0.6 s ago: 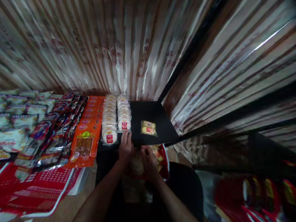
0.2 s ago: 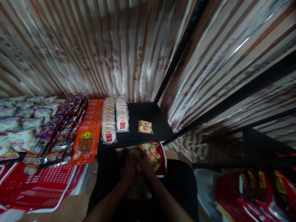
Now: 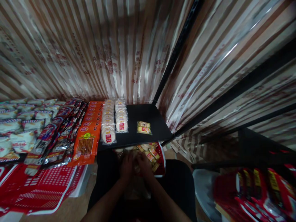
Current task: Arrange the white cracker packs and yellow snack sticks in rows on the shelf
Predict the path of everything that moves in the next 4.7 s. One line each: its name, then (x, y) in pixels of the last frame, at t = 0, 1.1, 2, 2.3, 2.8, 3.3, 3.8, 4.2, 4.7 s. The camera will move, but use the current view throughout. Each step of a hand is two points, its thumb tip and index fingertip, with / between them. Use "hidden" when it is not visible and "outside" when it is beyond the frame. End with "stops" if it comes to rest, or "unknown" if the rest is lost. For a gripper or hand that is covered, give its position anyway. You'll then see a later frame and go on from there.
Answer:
white round cracker pack with red label: hidden (132, 152) (125, 133) (124, 130) stops
left hand: (130, 163)/(133, 155) (129, 152)/(131, 146) (125, 149)/(128, 141) (125, 146)/(126, 137) (125, 145)/(125, 136) (133, 157)/(135, 152) (135, 169)/(133, 159) (131, 162)/(132, 161) (131, 157)/(134, 155)

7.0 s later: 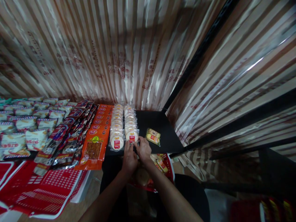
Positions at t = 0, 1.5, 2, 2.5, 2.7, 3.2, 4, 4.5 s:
white round cracker pack with red label: hidden hidden hidden hidden hidden (147, 175) (139, 163) (141, 167)
left hand: (133, 154)/(133, 143) (147, 172)/(149, 168) (145, 171)/(145, 166) (147, 162)/(147, 160) (144, 166)/(143, 161) (147, 173)/(144, 172) (135, 164)/(135, 164) (140, 170)/(139, 169)
right hand: (135, 142)/(138, 139) (151, 159)/(151, 153) (152, 164)/(149, 163) (150, 160)/(149, 154) (150, 165)/(149, 158) (153, 172)/(152, 168) (145, 162)/(143, 164) (142, 174)/(139, 162)

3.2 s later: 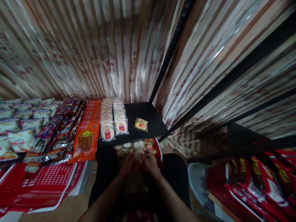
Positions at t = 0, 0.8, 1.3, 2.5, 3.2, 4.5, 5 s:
white round cracker pack with red label: (138, 158) (130, 148) (131, 151) (123, 130) stops
left hand: (137, 156)/(136, 155) (125, 148)/(126, 149) (129, 152)/(129, 153) (124, 145)/(125, 137) (124, 142)/(125, 136) (129, 147)/(129, 143) unknown
right hand: (142, 153)/(142, 151) (134, 145)/(132, 148) (132, 156)/(128, 147) (128, 131)/(127, 129) (126, 130)/(127, 125) (142, 147)/(139, 141) unknown

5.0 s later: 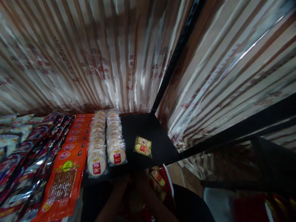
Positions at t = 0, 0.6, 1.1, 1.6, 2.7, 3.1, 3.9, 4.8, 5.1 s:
white round cracker pack with red label: hidden hidden hidden (135, 214) (117, 203) (117, 174) (116, 159) stops

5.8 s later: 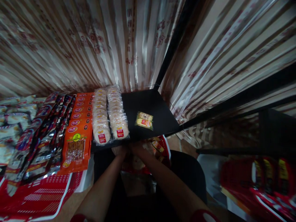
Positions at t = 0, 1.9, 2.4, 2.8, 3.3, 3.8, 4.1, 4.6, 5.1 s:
white round cracker pack with red label: hidden (145, 157) (143, 156) (144, 156) (144, 158) (141, 158) (142, 159) (144, 157) (137, 161)
left hand: (125, 142)/(123, 139) (124, 148)/(122, 146) unknown
right hand: (128, 144)/(125, 139) (150, 159)/(148, 156) (148, 156)/(147, 155) (147, 156)/(146, 157) (147, 159)/(146, 158) (145, 157)/(145, 157) (146, 158)/(145, 158) (148, 157)/(146, 156) (141, 159)/(142, 157)

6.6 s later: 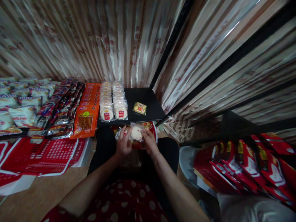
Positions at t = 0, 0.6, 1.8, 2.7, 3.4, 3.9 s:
white round cracker pack with red label: (136, 133) (124, 126) (117, 131) (106, 118) (107, 116) (106, 111)
left hand: (130, 140)/(132, 129) (124, 129)/(124, 127) (115, 132)/(115, 129) (108, 123)/(107, 118) (108, 119)/(107, 116) (107, 115)/(107, 111)
right hand: (141, 130)/(142, 130) (134, 128)/(132, 130) (120, 126)/(120, 121) (111, 118)/(112, 120) (122, 116)/(126, 107) (122, 116)/(126, 107)

